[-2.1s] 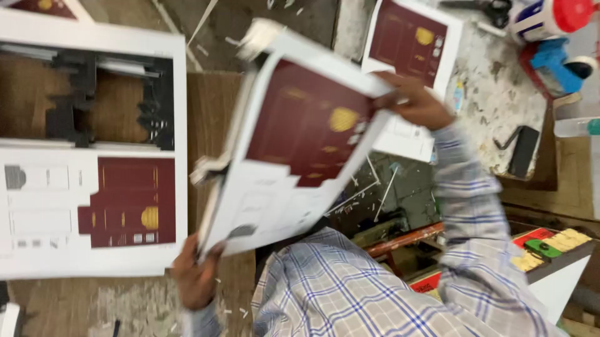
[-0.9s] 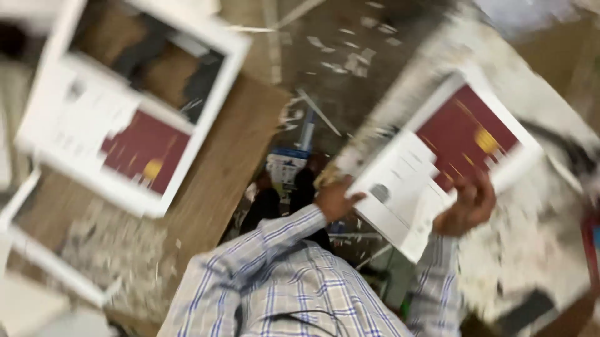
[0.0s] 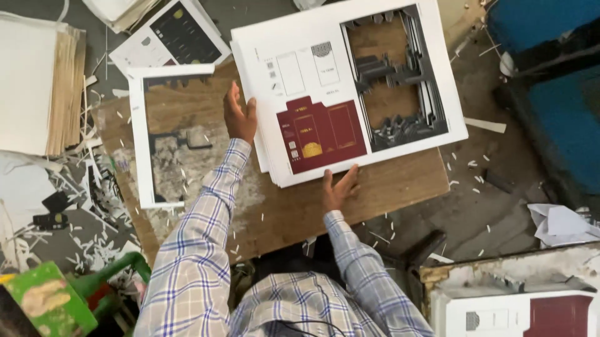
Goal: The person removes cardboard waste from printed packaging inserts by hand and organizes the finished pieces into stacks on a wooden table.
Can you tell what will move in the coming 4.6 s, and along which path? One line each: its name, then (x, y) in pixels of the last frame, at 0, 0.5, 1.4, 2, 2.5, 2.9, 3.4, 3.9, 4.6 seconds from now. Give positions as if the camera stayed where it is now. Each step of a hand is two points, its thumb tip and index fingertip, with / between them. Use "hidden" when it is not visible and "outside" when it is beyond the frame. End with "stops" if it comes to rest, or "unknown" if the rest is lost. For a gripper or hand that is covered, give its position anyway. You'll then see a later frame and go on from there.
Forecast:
large stack of die-cut printed sheets with waste frame: (349, 92) (347, 69) (353, 77) (421, 70) (366, 185) (280, 219) (122, 226) (185, 207) (196, 188)
left hand: (252, 101)/(233, 85) (294, 18)/outside (353, 14)/outside (423, 25)/outside (267, 212)/(233, 177) (137, 226)/(103, 215) (152, 220)/(146, 216) (166, 225)/(156, 226) (161, 217)/(157, 211)
right hand: (325, 173)/(354, 166) (310, 163)/(346, 158) (317, 147)/(350, 145) (313, 147)/(347, 139) (317, 157)/(341, 134) (323, 166)/(337, 138) (275, 232)/(294, 177) (320, 201)/(327, 178) (338, 188)/(340, 170)

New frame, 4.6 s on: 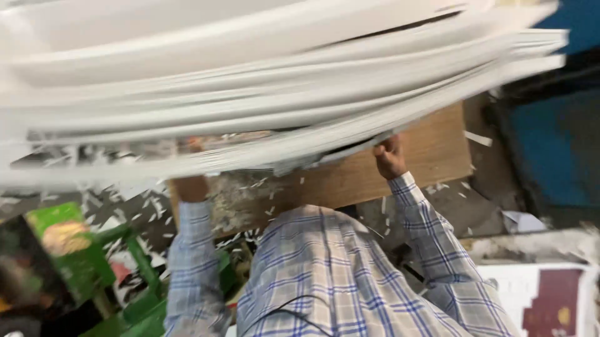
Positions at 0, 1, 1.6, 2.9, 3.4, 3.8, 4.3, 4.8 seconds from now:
large stack of die-cut printed sheets with waste frame: (281, 103) (293, 102) (300, 105) (292, 134) (297, 135) (301, 137) (294, 137) (293, 139)
left hand: (194, 157)/(189, 151) (210, 149)/(203, 133) (310, 114)/(311, 97) (326, 160)/(314, 166) (326, 161)/(313, 164) (324, 161)/(310, 168) (318, 161)/(302, 165) (321, 165)/(301, 169)
right hand: (384, 148)/(386, 133) (374, 168)/(383, 149) (327, 157)/(323, 154) (338, 183)/(339, 165) (324, 185)/(338, 190) (328, 186)/(341, 193) (331, 208)/(328, 166) (344, 197)/(333, 171)

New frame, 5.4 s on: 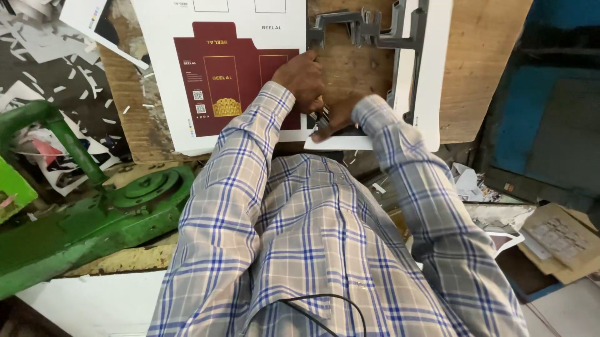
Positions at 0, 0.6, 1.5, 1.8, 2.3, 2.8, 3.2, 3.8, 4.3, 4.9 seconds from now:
large stack of die-cut printed sheets with waste frame: (300, 47) (304, 44) (300, 42) (298, 40) (292, 46) (294, 45) (295, 45) (292, 46) (292, 48) (290, 40)
right hand: (315, 143)/(330, 135) (329, 161)/(332, 157) (327, 136)/(355, 119) (317, 144)/(319, 114) (320, 134)/(331, 115) (325, 141)/(331, 140) (330, 162)/(334, 157) (329, 166)/(334, 160) (329, 163)/(334, 160) (325, 154)/(335, 123)

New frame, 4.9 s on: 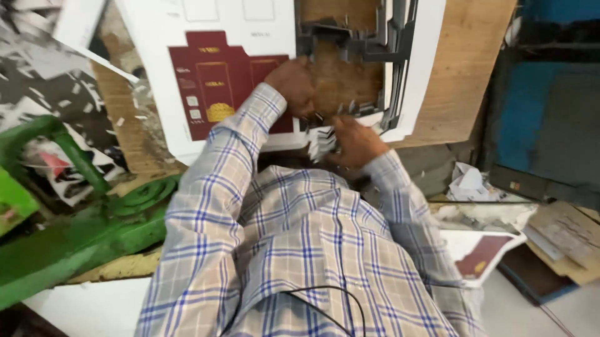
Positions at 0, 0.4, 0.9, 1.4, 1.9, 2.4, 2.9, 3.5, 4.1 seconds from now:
large stack of die-cut printed sheets with waste frame: (292, 51) (300, 48) (304, 37) (306, 45) (299, 29) (301, 30) (294, 20) (286, 50) (297, 63)
left hand: (309, 107)/(297, 101) (318, 119)/(314, 117) (322, 116)/(315, 106) (326, 113)/(316, 106) (325, 92)/(324, 85) (325, 99)/(324, 91) (374, 74)/(357, 76) (393, 149)/(389, 132) outside
right hand: (324, 161)/(334, 131) (309, 141)/(303, 105) (330, 146)/(345, 126) (335, 155)/(332, 138) (363, 157)/(366, 119) (358, 126)/(355, 120) (365, 190)/(423, 152) (383, 143)/(400, 129) (367, 151)/(400, 130)

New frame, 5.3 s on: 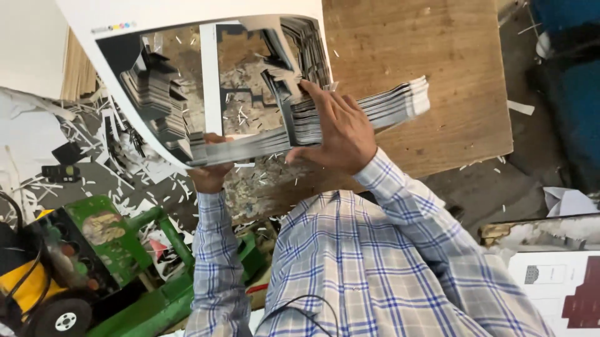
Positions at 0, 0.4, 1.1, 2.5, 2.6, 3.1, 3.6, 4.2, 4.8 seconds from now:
large stack of die-cut printed sheets with waste frame: (267, 126) (264, 161) (286, 165) (274, 118) (273, 117) (293, 133) (295, 143) (281, 153) (281, 137)
left hand: (233, 157)/(220, 138) (232, 201)/(227, 188) (293, 172)/(284, 143) (308, 164)/(287, 166) (307, 170)/(292, 179) (326, 178)/(316, 189) (290, 161)/(269, 121) (302, 163)/(298, 142) (301, 162)/(263, 163)
right hand: (288, 165)/(312, 79) (302, 180)/(315, 133) (315, 185)/(328, 146) (313, 128)/(314, 117) (304, 126)/(307, 121) (299, 129)/(306, 112) (313, 147)/(325, 112) (321, 166)/(325, 126) (307, 159)/(317, 121)

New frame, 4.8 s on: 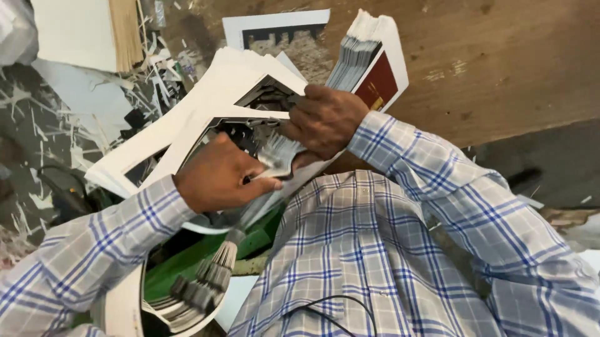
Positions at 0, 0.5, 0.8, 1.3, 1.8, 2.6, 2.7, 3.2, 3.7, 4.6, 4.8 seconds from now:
large stack of die-cut printed sheets with waste frame: (258, 154) (273, 140) (282, 138) (278, 173) (275, 165) (280, 132) (272, 132) (298, 150) (295, 166) (282, 165) (282, 165)
left hand: (277, 186)/(239, 186) (299, 194)/(288, 205) (295, 188)/(293, 205) (254, 177)/(269, 129) (289, 178)/(258, 172) (298, 176)/(289, 181) (305, 174)/(292, 183) (126, 188)/(162, 193) (30, 171)/(53, 145) (182, 173)/(170, 132) (207, 179)/(167, 160)
right hand: (291, 175)/(306, 126) (297, 151)/(307, 113) (295, 143)/(303, 107) (301, 173)/(321, 131) (303, 178)/(321, 135) (300, 141)/(305, 98) (296, 130)/(306, 90) (311, 117)/(323, 98) (319, 175)/(330, 142) (329, 172)/(345, 146) (321, 174)/(332, 144)

